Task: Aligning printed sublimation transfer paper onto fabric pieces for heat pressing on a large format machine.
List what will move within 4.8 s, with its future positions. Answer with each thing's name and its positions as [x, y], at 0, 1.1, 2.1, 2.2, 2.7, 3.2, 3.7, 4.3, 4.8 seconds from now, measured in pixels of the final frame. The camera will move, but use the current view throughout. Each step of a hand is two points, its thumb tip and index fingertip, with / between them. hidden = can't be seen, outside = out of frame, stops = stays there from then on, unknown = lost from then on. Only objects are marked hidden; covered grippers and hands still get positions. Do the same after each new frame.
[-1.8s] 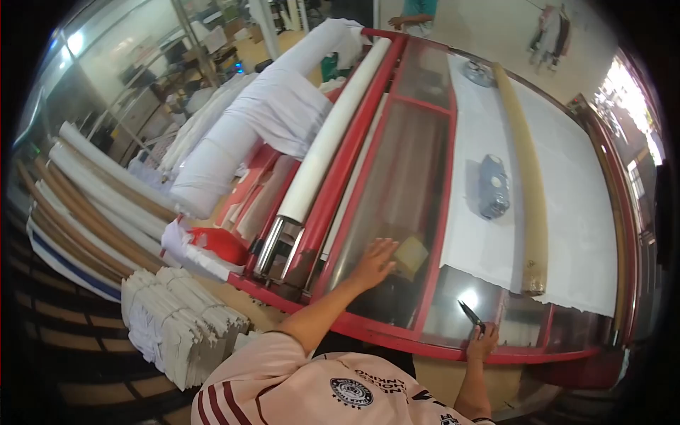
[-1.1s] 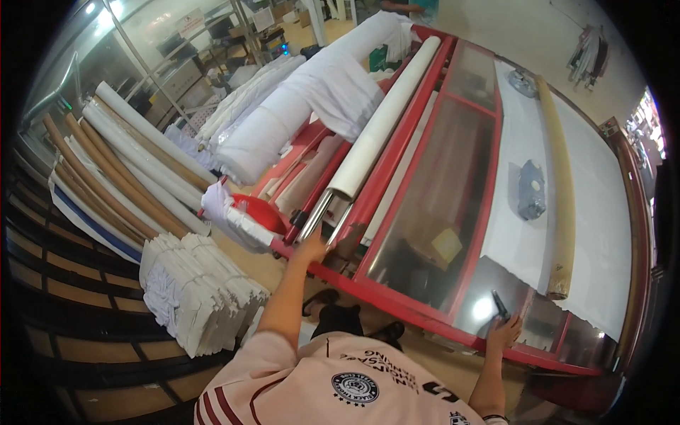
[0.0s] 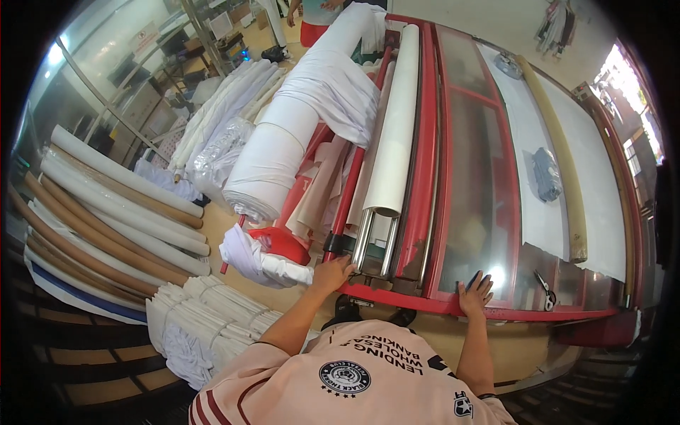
left hand: [353, 268]/[347, 256] [254, 165]/[232, 168] [338, 257]/[333, 251] [336, 258]/[330, 253] [360, 196]/[339, 183] [435, 235]/[420, 211] [473, 248]/[466, 228] [469, 262]/[465, 246] unknown

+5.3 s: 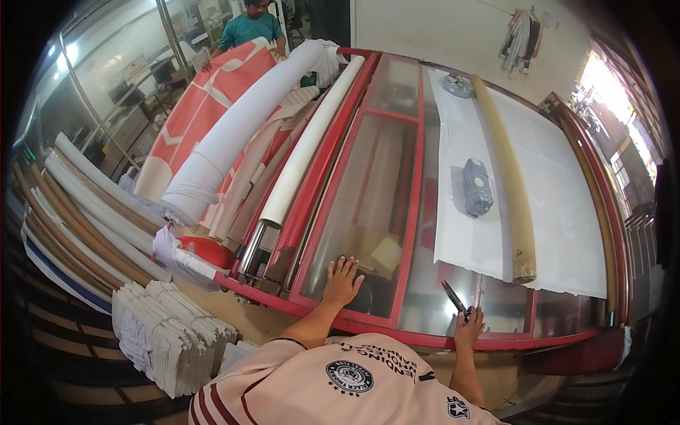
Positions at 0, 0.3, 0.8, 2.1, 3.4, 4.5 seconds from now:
red jersey transfer sheet numbered 21 and 12: [207, 112] [207, 112] [207, 112] [317, 119] [291, 39] [369, 50]
right hand: [462, 314]/[474, 308] [462, 314]/[473, 308] [462, 313]/[473, 308] [500, 339]/[511, 340] outside [607, 66]/[601, 58]

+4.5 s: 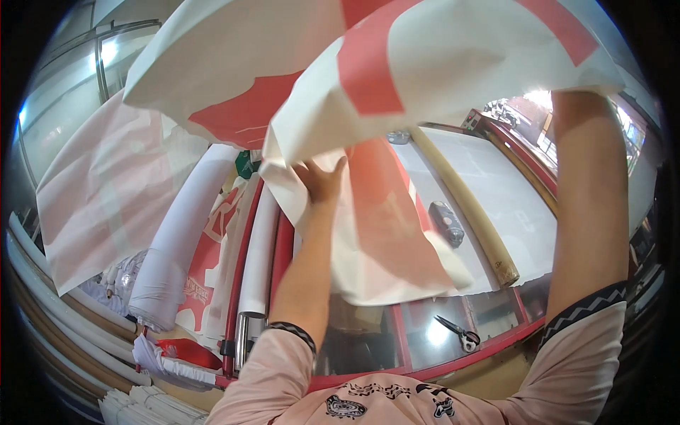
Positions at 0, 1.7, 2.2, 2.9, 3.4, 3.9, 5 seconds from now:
red jersey transfer sheet numbered 21 and 12: [340, 133] [439, 251] [437, 141] [500, 159] [453, 259] [461, 247] [475, 222]
left hand: [341, 158]/[300, 144] [292, 205]/[285, 199] [313, 166]/[309, 135] [248, 118]/[232, 110] [175, 321]/[176, 304] [168, 312]/[173, 307] [277, 295]/[247, 319]
right hand: [551, 78]/[545, 73] [575, 214]/[577, 191] unknown

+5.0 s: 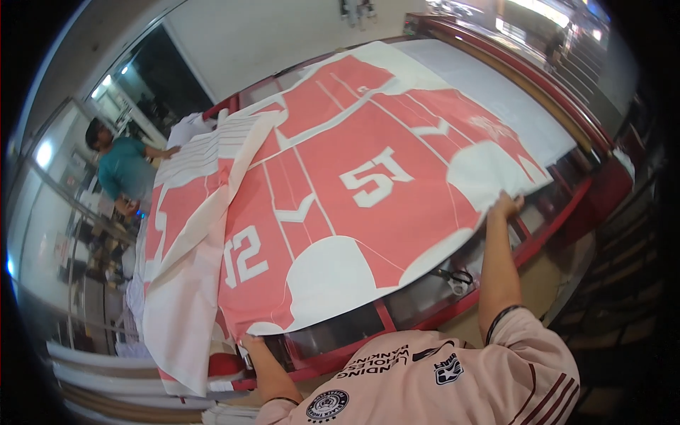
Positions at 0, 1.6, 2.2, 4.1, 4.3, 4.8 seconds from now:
red jersey transfer sheet numbered 21 and 12: [345, 186] [534, 213] [534, 213] [534, 213] [534, 213] hidden
red shorts-panel transfer sheet with stripes: [197, 228] [198, 278] [244, 257] [380, 168] [409, 161] [397, 181]
left hand: [217, 313]/[212, 338] [286, 348]/[281, 330] [334, 353]/[335, 337] [318, 335]/[309, 323] [306, 295]/[297, 284] [323, 327]/[326, 310]
right hand: [502, 191]/[516, 190] [293, 338]/[299, 249] [366, 232]/[361, 206] [528, 100]/[526, 101] unknown

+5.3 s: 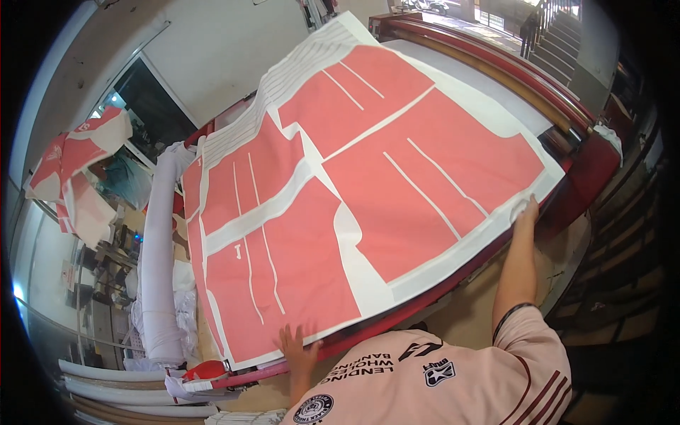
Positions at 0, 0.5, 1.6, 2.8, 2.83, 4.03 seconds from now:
red shorts-panel transfer sheet with stripes: [335, 191] [320, 187] [309, 278] hidden hidden hidden
red Air Force transfer sheet numbered 10 and 14: [80, 170] [80, 170] [256, 177] [292, 187] [291, 185] [276, 199]
left hand: [308, 341]/[294, 328] [269, 331]/[270, 334] [144, 301]/[153, 287] [250, 347]/[250, 347] [253, 349]/[251, 349] [205, 306]/[206, 303]
right hand: [530, 194]/[524, 194] [489, 191]/[485, 191] [425, 137]/[430, 144] [492, 200]/[498, 199] [492, 195]/[498, 196] [452, 177]/[456, 176]

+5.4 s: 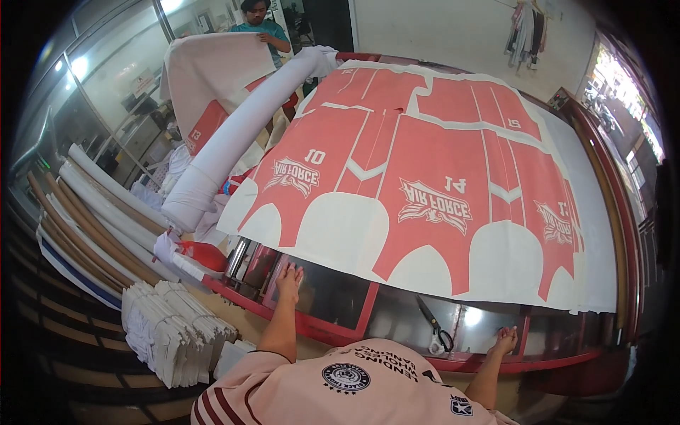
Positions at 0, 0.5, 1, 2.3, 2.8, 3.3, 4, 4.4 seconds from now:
red Air Force transfer sheet numbered 8, 15 and 13: [212, 80] [212, 80] [252, 92] [245, 140] [323, 149] [436, 151] [498, 191] [494, 193]
left hand: [293, 267]/[289, 262] [281, 264]/[277, 261] [220, 162]/[238, 168] [360, 244]/[344, 223] [288, 208]/[257, 200] [288, 225]/[282, 214] [211, 212]/[215, 208] [293, 254]/[306, 249]
right hand: [516, 326]/[513, 326] [516, 325]/[511, 326] [526, 343]/[518, 343] [214, 77]/[220, 80] [390, 17]/[396, 18] [640, 133]/[645, 142] [620, 329]/[616, 339] [621, 328]/[612, 333]

